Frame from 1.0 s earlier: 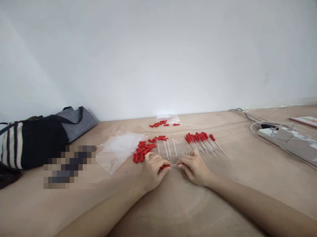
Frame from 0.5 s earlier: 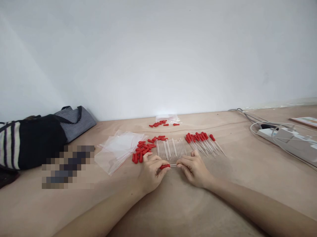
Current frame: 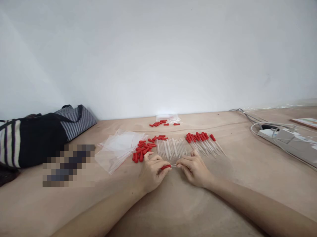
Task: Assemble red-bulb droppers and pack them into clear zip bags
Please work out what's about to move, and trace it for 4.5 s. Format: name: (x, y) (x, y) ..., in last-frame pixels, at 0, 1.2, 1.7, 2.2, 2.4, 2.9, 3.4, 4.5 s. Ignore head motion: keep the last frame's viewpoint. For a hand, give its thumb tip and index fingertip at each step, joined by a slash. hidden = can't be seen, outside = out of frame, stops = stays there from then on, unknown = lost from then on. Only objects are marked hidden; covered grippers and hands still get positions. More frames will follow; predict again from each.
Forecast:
red rubber bulb: (166, 167) (185, 138) stops
clear glass dropper tube: (175, 166) (190, 146) hidden hidden hidden (191, 148) stops
red rubber bulb: (151, 140) (151, 140) (150, 139) (154, 137) (167, 161) (166, 163) (165, 163) (165, 166)
clear glass dropper tube: hidden hidden (185, 149) (186, 144) (186, 142) (179, 162) (176, 164) (176, 165)
left hand: (170, 168)/(171, 169) (152, 153)/(150, 144) (148, 139)/(151, 139) (153, 141)/(154, 141) (165, 162)/(167, 160) (168, 165)/(170, 163) (168, 164)/(169, 164) (170, 165)/(170, 168)
right hand: (180, 165)/(178, 169) (190, 144)/(191, 141) (185, 144)/(187, 145) unknown

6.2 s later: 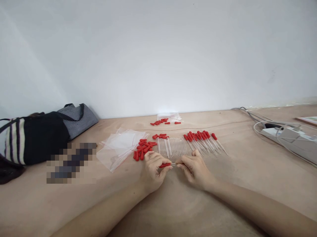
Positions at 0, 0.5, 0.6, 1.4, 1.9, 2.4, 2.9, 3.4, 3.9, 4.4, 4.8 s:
red rubber bulb: (165, 165) (166, 163) (166, 162) (178, 141) (200, 136) hidden hidden hidden hidden hidden hidden
clear glass dropper tube: (175, 165) (175, 163) (176, 162) (187, 147) (206, 145) hidden hidden hidden hidden hidden hidden
red rubber bulb: (155, 137) (155, 137) (155, 137) (155, 137) (155, 137) (154, 137) (155, 135) (155, 133) (166, 160) (165, 161) (165, 164)
clear glass dropper tube: hidden hidden hidden hidden hidden (185, 148) (185, 146) (191, 149) (180, 159) (176, 164) (175, 165)
left hand: (172, 165)/(171, 167) (172, 166)/(171, 162) (172, 166)/(171, 161) (166, 161)/(163, 147) (149, 149)/(151, 144) (155, 136)/(154, 137) (156, 136)/(154, 139) (156, 133)/(155, 136) (164, 162)/(168, 160) (166, 162)/(169, 162) (167, 165)/(169, 166)
right hand: (180, 164)/(178, 169) (179, 162)/(177, 167) (179, 162)/(177, 166) (190, 150)/(187, 151) (200, 140)/(200, 140) (185, 142)/(189, 145) (185, 141)/(187, 144) (192, 150)/(194, 155) (185, 162)/(181, 165) (180, 167)/(177, 170) (181, 167)/(177, 170)

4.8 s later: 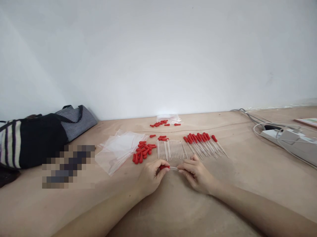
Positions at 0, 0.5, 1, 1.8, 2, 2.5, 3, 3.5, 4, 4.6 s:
red rubber bulb: (165, 167) (165, 169) (166, 169) (166, 167) (166, 168) (204, 137) (203, 139) hidden hidden hidden
clear glass dropper tube: (175, 169) (175, 169) (176, 168) (176, 166) (176, 167) (212, 144) (210, 147) hidden hidden hidden
red rubber bulb: (153, 136) (153, 136) (153, 136) (153, 136) (153, 136) (153, 136) (153, 136) (153, 135) (161, 147) (165, 165)
clear glass dropper tube: hidden hidden hidden hidden hidden (184, 149) (184, 149) (183, 149) (186, 143) (176, 166)
left hand: (167, 168)/(169, 169) (169, 170)/(170, 171) (171, 171)/(171, 168) (170, 169)/(171, 167) (170, 170)/(171, 169) (155, 155)/(154, 148) (150, 149)/(150, 146) (153, 135)/(152, 136) (161, 148)/(162, 146) (167, 168)/(168, 167)
right hand: (182, 171)/(178, 174) (182, 169)/(178, 172) (181, 168)/(177, 172) (180, 167)/(177, 171) (180, 168)/(176, 172) (204, 139)/(203, 140) (199, 141)/(200, 140) (183, 145)/(187, 148) (185, 142)/(187, 147) (179, 167)/(175, 170)

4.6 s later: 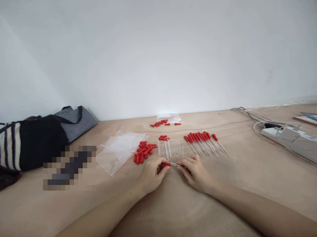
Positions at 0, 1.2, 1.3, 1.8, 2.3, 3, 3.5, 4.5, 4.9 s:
red rubber bulb: (166, 165) (168, 169) (167, 170) (165, 167) (184, 139) stops
clear glass dropper tube: (177, 165) (177, 169) (176, 169) (176, 167) (190, 148) hidden hidden (190, 148) (190, 148)
red rubber bulb: (162, 137) (162, 137) (162, 137) (162, 137) (162, 137) (163, 136) (162, 138) (168, 166) (167, 167)
clear glass dropper tube: hidden hidden hidden hidden (182, 149) (182, 148) (190, 141) (179, 168) (177, 166)
left hand: (168, 167)/(169, 166) (170, 170)/(171, 172) (170, 170)/(171, 173) (171, 168)/(169, 170) (159, 159)/(161, 152) (163, 132)/(162, 130) (164, 141)/(165, 141) (172, 167)/(172, 167) (171, 167)/(172, 167)
right hand: (180, 166)/(176, 169) (181, 169)/(175, 172) (180, 169)/(174, 172) (182, 169)/(178, 170) (191, 147)/(190, 148) (183, 145)/(184, 147) (188, 142)/(190, 146) (183, 171)/(181, 173) (186, 169)/(178, 170)

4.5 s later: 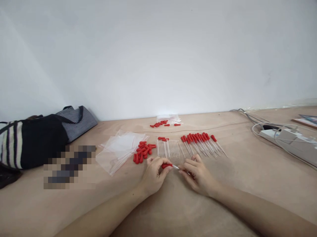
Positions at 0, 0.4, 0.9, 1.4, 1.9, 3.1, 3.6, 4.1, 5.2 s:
red rubber bulb: (167, 165) (166, 166) (166, 170) (166, 167) (181, 140) (178, 140) stops
clear glass dropper tube: (178, 168) (175, 166) (176, 169) (177, 166) (188, 147) hidden (185, 150) stops
red rubber bulb: (161, 138) (161, 138) (161, 138) (161, 138) (161, 138) hidden (164, 162) (163, 162) (165, 169)
clear glass dropper tube: hidden hidden hidden hidden (180, 150) (181, 146) (180, 156) (174, 163) (174, 167)
left hand: (171, 167)/(171, 167) (170, 167)/(171, 167) (172, 171)/(172, 170) (172, 169)/(171, 165) (165, 166)/(165, 155) unknown
right hand: (182, 171)/(180, 173) (184, 169)/(177, 170) (182, 168)/(177, 172) (180, 167)/(177, 168) (187, 145)/(189, 152) (183, 142)/(184, 145) (189, 158)/(181, 155) (181, 166)/(177, 168) (185, 167)/(177, 170)

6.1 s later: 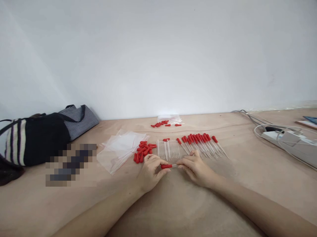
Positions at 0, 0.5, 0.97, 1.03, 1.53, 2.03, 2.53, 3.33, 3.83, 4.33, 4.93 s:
red rubber bulb: (166, 167) (166, 166) (182, 140) stops
clear glass dropper tube: (176, 166) (176, 166) (188, 148) (188, 148) hidden hidden hidden (190, 150) stops
red rubber bulb: (166, 140) (166, 140) (166, 140) (166, 140) (166, 140) (165, 133) (165, 170) (165, 167) (166, 170) (166, 172) (167, 174)
clear glass dropper tube: hidden hidden (179, 150) (179, 150) (179, 150) (179, 148) (189, 144) (177, 167) (176, 169) (176, 171) (176, 173)
left hand: (170, 168)/(169, 168) (169, 168)/(168, 170) (156, 154)/(157, 152) (155, 150)/(156, 150) (166, 136)/(165, 136) (165, 131)/(163, 133) (162, 172)/(164, 171) (167, 167)/(169, 167) (169, 170)/(171, 170) (170, 172)/(172, 175) (171, 174)/(173, 176)
right hand: (180, 165)/(177, 168) (180, 166)/(177, 169) (188, 144)/(187, 146) (187, 145)/(187, 145) (180, 145)/(182, 146) (177, 146)/(179, 147) (190, 146)/(189, 151) (180, 169)/(178, 172) (184, 169)/(177, 172) (183, 169)/(177, 173) (179, 171)/(175, 176)

